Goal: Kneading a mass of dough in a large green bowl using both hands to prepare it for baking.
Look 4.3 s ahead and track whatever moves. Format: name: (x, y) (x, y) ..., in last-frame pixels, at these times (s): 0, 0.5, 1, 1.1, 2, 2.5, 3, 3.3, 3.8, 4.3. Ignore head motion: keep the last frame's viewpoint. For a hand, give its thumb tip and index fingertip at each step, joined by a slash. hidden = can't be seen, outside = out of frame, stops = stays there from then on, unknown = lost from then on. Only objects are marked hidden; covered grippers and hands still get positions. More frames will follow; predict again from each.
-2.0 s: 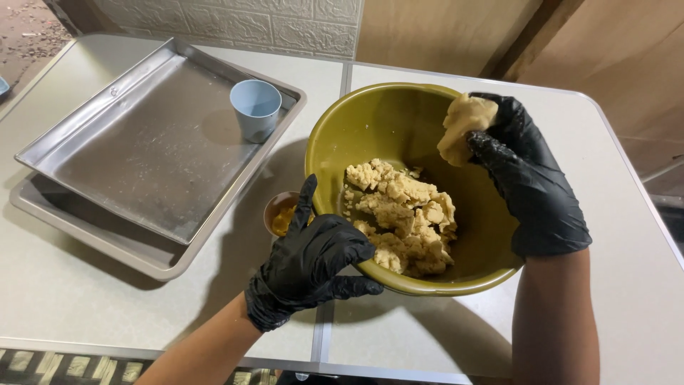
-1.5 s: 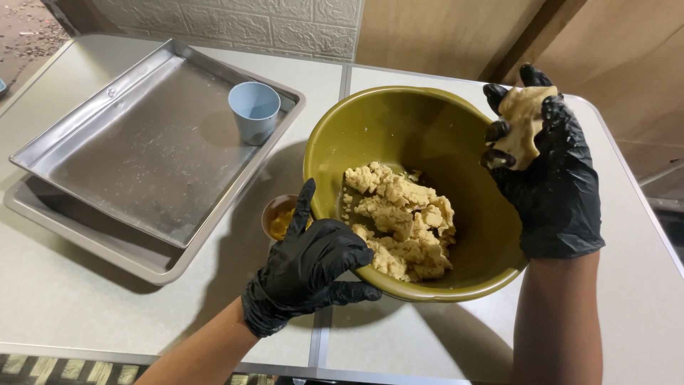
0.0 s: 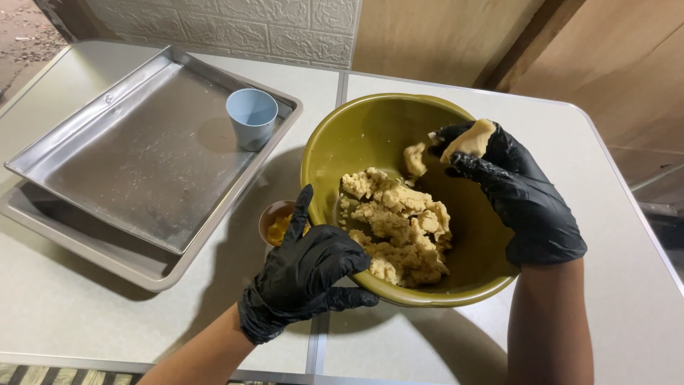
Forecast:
small piece of dough: (470, 141) (521, 152) (495, 123) (512, 130) (516, 120) (508, 181) (486, 137) (480, 150) (464, 138) (476, 137)
right hand: (454, 163)/(463, 160) (526, 120)/(526, 158) (517, 123)/(508, 118) (485, 147)/(494, 116) (542, 115)/(518, 95) (556, 104)/(540, 146) (487, 134)/(485, 112) (493, 127)/(475, 122) (469, 143)/(455, 115) (474, 141)/(463, 129)

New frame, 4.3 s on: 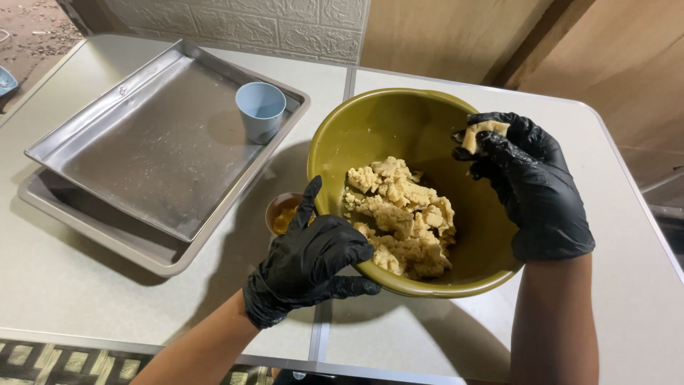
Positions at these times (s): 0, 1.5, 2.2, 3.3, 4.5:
small piece of dough: (482, 132) (493, 131) (484, 132) (474, 114) (501, 120)
right hand: (480, 135)/(469, 123) (485, 132)/(483, 126) (485, 134)/(483, 114) (466, 153)/(478, 97) (492, 134)/(499, 113)

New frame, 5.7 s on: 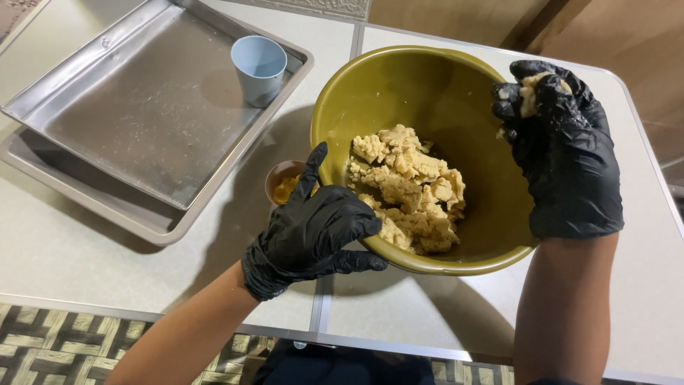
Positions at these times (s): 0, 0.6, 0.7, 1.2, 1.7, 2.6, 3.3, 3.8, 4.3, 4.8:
small piece of dough: (534, 93) (518, 87) (513, 94) (527, 88) (521, 85) (525, 85) (529, 80) (521, 91) (507, 90) (513, 91)
right hand: (544, 86)/(524, 72) (524, 92)/(502, 74) (529, 88)/(501, 81) (552, 78)/(522, 59) (541, 87)/(522, 68) (595, 68)/(522, 43) (491, 112)/(506, 58) (529, 87)/(513, 78) (508, 100)/(501, 84) (515, 105)/(508, 92)

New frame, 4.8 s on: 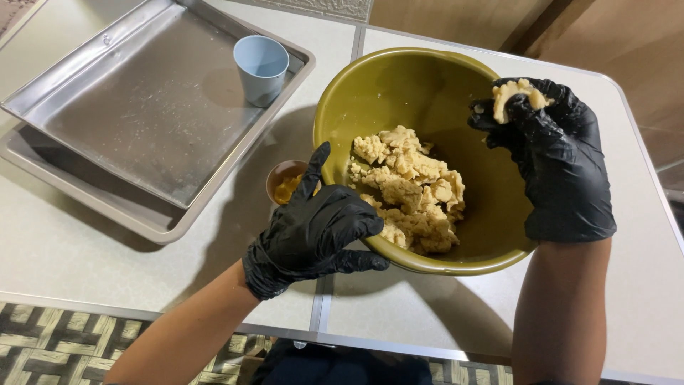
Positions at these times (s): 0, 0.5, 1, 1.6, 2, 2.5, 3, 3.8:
crumbly dough mass: (411, 190) (411, 190) (412, 201) (415, 196) (407, 191) (414, 218) (419, 209) (416, 207)
right hand: (518, 109)/(511, 97) (467, 181)/(422, 158) (401, 220)/(378, 136) (418, 169)/(401, 121) (421, 151)/(401, 139) (357, 193)/(340, 178) (432, 262)/(421, 243) (416, 202)/(377, 177)

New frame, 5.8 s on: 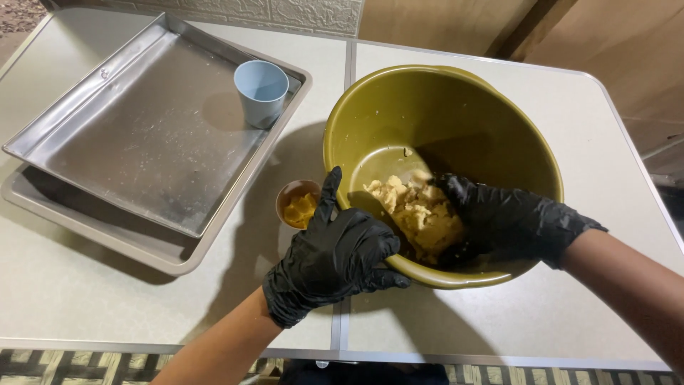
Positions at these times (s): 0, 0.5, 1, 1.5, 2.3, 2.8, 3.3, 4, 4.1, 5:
crumbly dough mass: (421, 215) (406, 218) (418, 213) (428, 231) (425, 212) (429, 220) (429, 200) (414, 199) (411, 199) (409, 200)
right hand: (426, 193)/(405, 196) (376, 209)/(374, 170) (427, 200)/(392, 140) (370, 214)/(348, 203) (454, 174)/(433, 168) (420, 218)/(384, 176) (402, 162)/(392, 119) (463, 226)/(444, 185) (455, 235)/(438, 191) (416, 218)/(407, 153)

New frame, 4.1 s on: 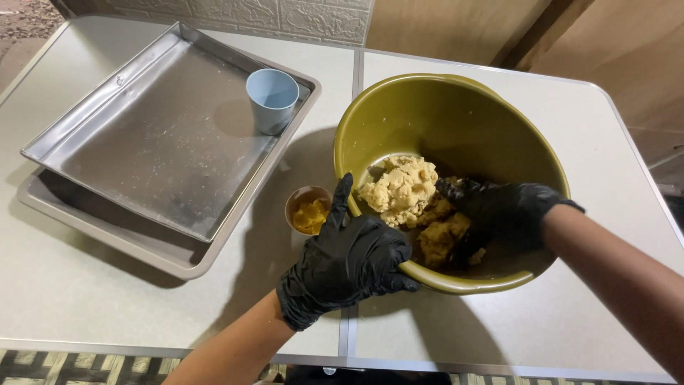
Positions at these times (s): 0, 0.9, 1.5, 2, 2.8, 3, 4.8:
large green bowl: (450, 183) (460, 191) (464, 189) (470, 194) (469, 197) (471, 196) (460, 187)
crumbly dough mass: (419, 205) (419, 206) (404, 220) (415, 200) (411, 208) (433, 246) (429, 214)
left hand: (418, 275)/(399, 254) (421, 292)/(412, 257) (427, 288)/(408, 259) (425, 291)/(406, 259) (427, 293)/(409, 261) (427, 291)/(402, 260) (430, 287)/(402, 259)
right hand: (464, 241)/(446, 198) (427, 223)/(418, 160) (386, 197)/(368, 153) (396, 176)/(379, 150) (363, 181)/(364, 163) (396, 228)/(395, 224) (449, 228)/(427, 185)

